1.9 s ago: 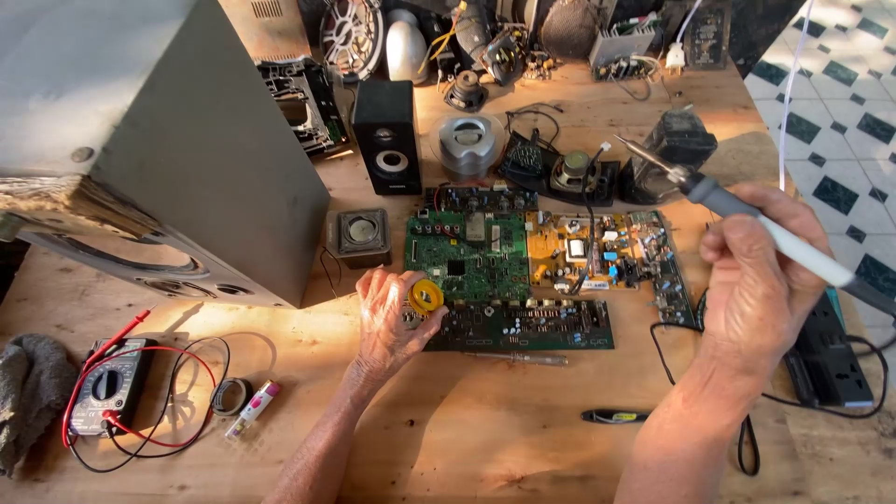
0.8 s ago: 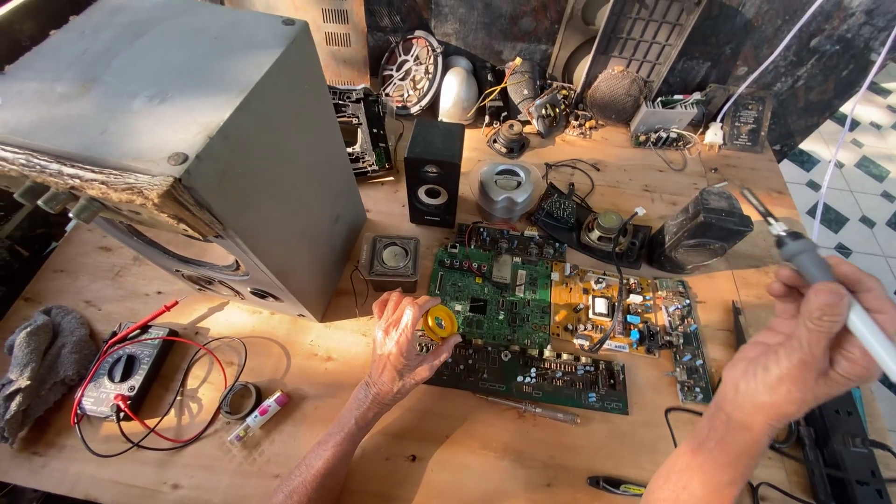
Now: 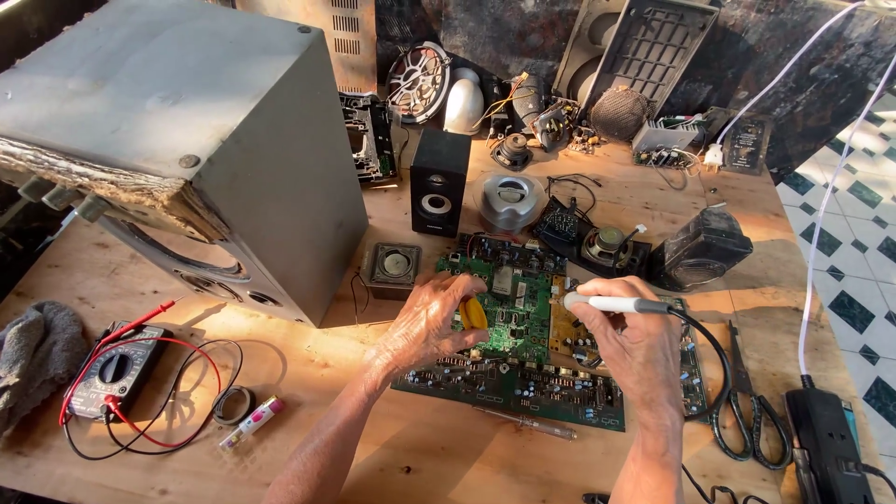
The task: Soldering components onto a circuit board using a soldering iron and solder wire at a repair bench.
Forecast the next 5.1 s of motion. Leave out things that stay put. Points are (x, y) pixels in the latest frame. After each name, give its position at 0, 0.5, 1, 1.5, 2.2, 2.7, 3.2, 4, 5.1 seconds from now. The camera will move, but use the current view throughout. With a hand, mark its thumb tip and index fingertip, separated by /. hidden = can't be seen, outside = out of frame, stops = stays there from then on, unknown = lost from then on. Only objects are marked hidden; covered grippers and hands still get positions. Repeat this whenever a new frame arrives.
white and grey soldering iron: (605, 304) (539, 310) (528, 312) (526, 314) (525, 314) (524, 316) (525, 314) (531, 312) (522, 317)
right hand: (571, 303)/(579, 293) (516, 318)/(517, 309) (509, 317)/(506, 308) (508, 317)/(507, 314) (504, 320)/(504, 317) (505, 319)/(502, 313) (507, 318)/(508, 317) (513, 314)/(513, 307) (501, 323)/(504, 319)

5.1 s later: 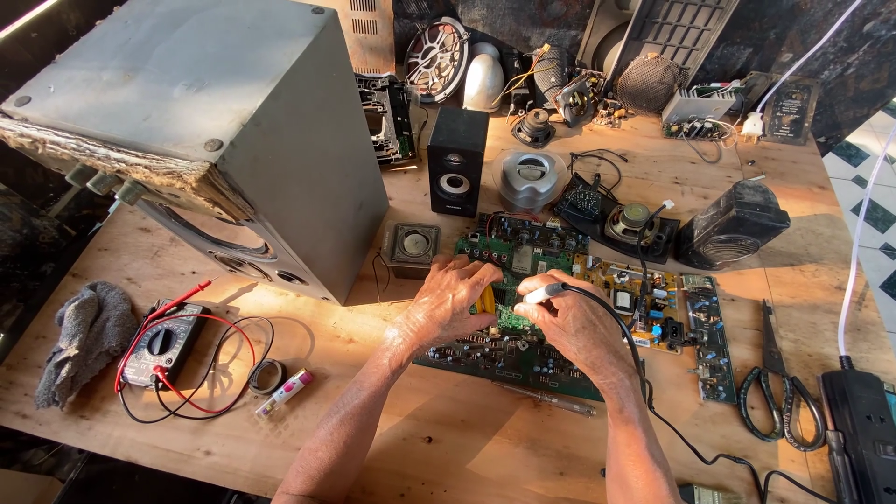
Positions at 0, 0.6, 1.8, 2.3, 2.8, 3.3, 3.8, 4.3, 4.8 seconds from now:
white and grey soldering iron: (538, 294) (538, 295) (529, 317) (561, 338) (559, 356) (565, 351) (566, 348) (565, 360) (569, 357)
yellow solder wire spool: (484, 300) (485, 301) (479, 337) (456, 338) (458, 335) (472, 333) (465, 332) (460, 335) (457, 332)
left hand: (497, 323)/(495, 283) (496, 325)/(495, 282) (481, 343)/(482, 310) (474, 353)/(457, 316) (474, 350)/(456, 314) (490, 349)/(475, 312) (482, 347)/(465, 311) stops
right hand: (517, 299)/(520, 296) (518, 301)/(518, 296) (486, 312)/(514, 321) (531, 338)/(530, 321) (527, 342)/(542, 324) (536, 336)/(548, 326) (534, 338)/(550, 325) (532, 347)/(551, 334) (533, 341)/(549, 334)

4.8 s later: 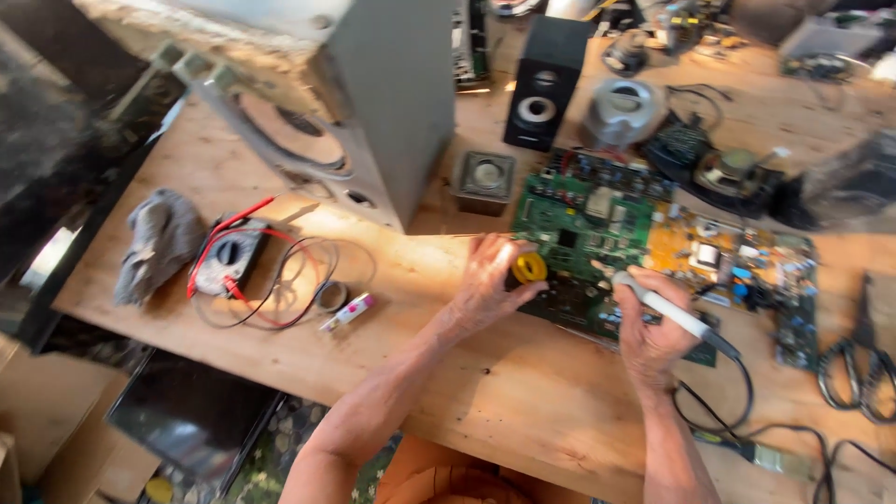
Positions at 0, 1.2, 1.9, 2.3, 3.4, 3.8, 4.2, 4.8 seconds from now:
white and grey soldering iron: (658, 302) (663, 307) (638, 295) (646, 295) (633, 294) (645, 296) (690, 296) (689, 292)
yellow solder wire spool: (528, 267) (536, 268) (516, 257) (515, 259) (520, 262) (520, 261) (530, 271) (570, 267)
left hand: (546, 285)/(534, 250) (555, 278)/(543, 250) (528, 271)/(517, 241) (525, 273)/(517, 242) (536, 273)/(522, 244) (533, 272)/(521, 243) (544, 280)/(535, 251) (584, 281)/(577, 250)
right hand: (618, 283)/(637, 276) (618, 281)/(636, 280) (602, 280)/(615, 270) (609, 280)/(622, 273) (597, 281)/(610, 273) (607, 280)/(620, 274) (655, 273)/(661, 268) (654, 268)/(668, 266)

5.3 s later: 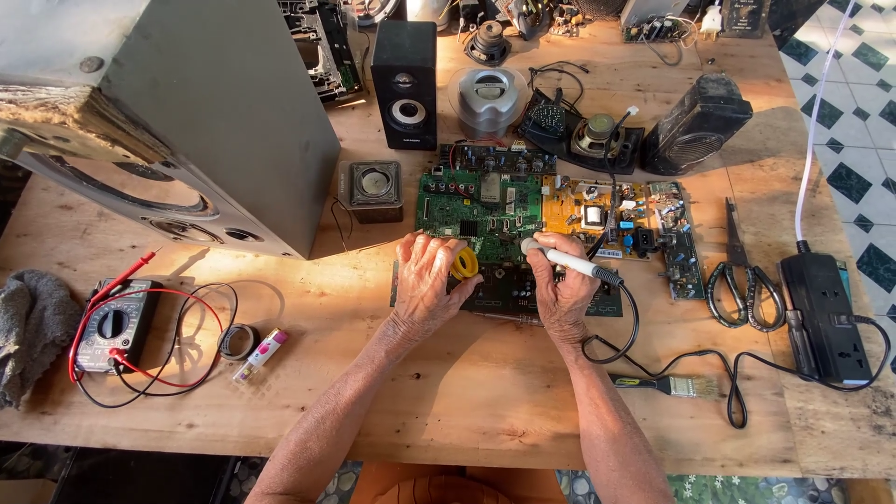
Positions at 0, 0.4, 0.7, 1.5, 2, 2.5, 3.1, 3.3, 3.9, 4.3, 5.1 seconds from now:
white and grey soldering iron: (564, 259) (560, 260) (561, 263) (539, 267) (536, 269) (537, 269) (537, 269) (538, 269) (536, 269) (602, 260) (559, 294)
yellow solder wire spool: (463, 263) (453, 265) (444, 264) (427, 262) (429, 263) (432, 265) (435, 266) (436, 266) (436, 265) (443, 267) (425, 291)
left hand: (480, 270)/(465, 244) (471, 272)/(455, 245) (464, 272)/(446, 241) (437, 278)/(432, 245) (436, 276)/(433, 246) (440, 276)/(437, 248) (445, 279)/(439, 249) (445, 279)/(441, 249) (445, 279)/(441, 249) (460, 279)/(447, 250) (437, 308)/(428, 277)
right hand: (529, 245)/(540, 239) (526, 247)/(536, 241) (525, 252)/(537, 246) (504, 260)/(511, 253) (502, 261)/(510, 251) (502, 261)/(510, 252) (500, 260)/(508, 250) (501, 261)/(508, 251) (500, 262)/(510, 251) (564, 241)/(572, 236) (523, 285)/(531, 273)

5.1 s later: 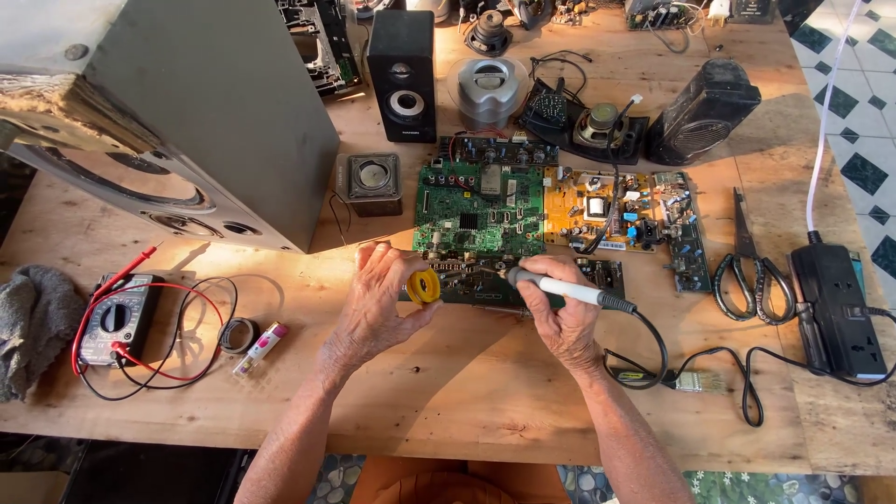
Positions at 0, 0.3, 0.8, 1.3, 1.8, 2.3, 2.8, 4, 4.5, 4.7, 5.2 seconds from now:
white and grey soldering iron: (559, 287) (534, 297) (540, 294) (539, 294) (536, 295) (532, 296) (528, 297) (643, 283) (742, 276) (698, 276) (670, 276)
yellow solder wire spool: (423, 286) (424, 292) (431, 291) (439, 297) (438, 297) (430, 297) (430, 297) (437, 300) (494, 260) (504, 266) (508, 291)
left hand: (435, 303)/(426, 271) (435, 308)/(427, 276) (441, 306)/(434, 277) (450, 310)/(443, 283) (448, 310)/(441, 283) (441, 307)/(435, 278) (437, 306)/(435, 279) (452, 312)/(442, 282) (510, 277)/(499, 248) (515, 280)/(512, 254) (517, 306)/(519, 272)
right hand: (522, 279)/(530, 267) (490, 290)/(504, 271) (501, 287)/(512, 272) (498, 287)/(510, 271) (496, 287)/(508, 271) (495, 289)/(505, 273) (494, 290)/(503, 274) (599, 260)/(602, 255) (701, 244)/(704, 241) (660, 245)/(667, 242) (633, 255)/(641, 249)

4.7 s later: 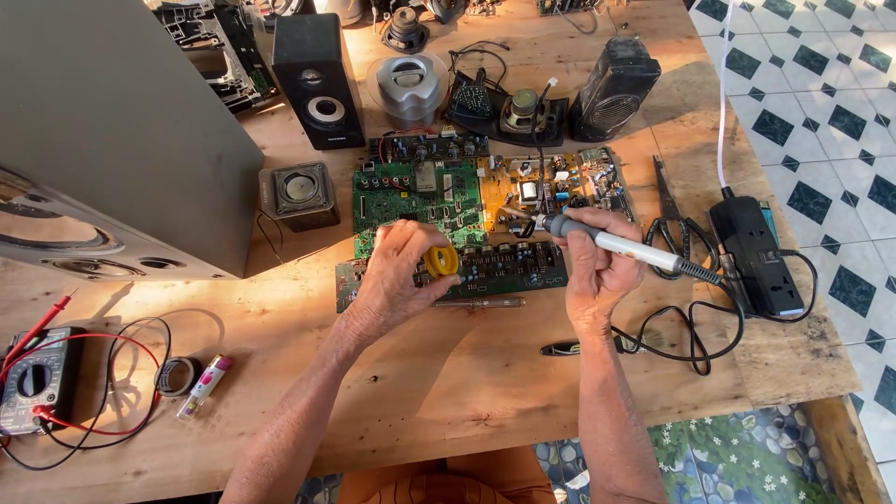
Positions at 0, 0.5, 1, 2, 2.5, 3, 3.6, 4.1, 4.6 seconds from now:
white and grey soldering iron: (616, 244) (595, 247) (544, 254) (535, 258) (534, 258) (532, 258) (551, 255) (568, 253) (550, 254)
yellow solder wire spool: (441, 260) (451, 284) (445, 284) (445, 286) (446, 286) (445, 286) (443, 285) (449, 297) (451, 300)
left hand: (454, 272)/(446, 247) (463, 298)/(458, 264) (457, 299)/(451, 262) (457, 301)/(454, 265) (457, 301)/(455, 263) (457, 301)/(453, 264) (455, 299)/(450, 264) (464, 309)/(459, 272) (461, 314)/(465, 275)
right hand: (578, 219)/(585, 216) (559, 232)/(566, 225) (507, 249)/(513, 240) (502, 253)/(508, 244) (499, 256)/(507, 246) (503, 251)/(507, 241) (513, 248)/(519, 236) (535, 243)/(538, 233) (515, 250)/(517, 243)

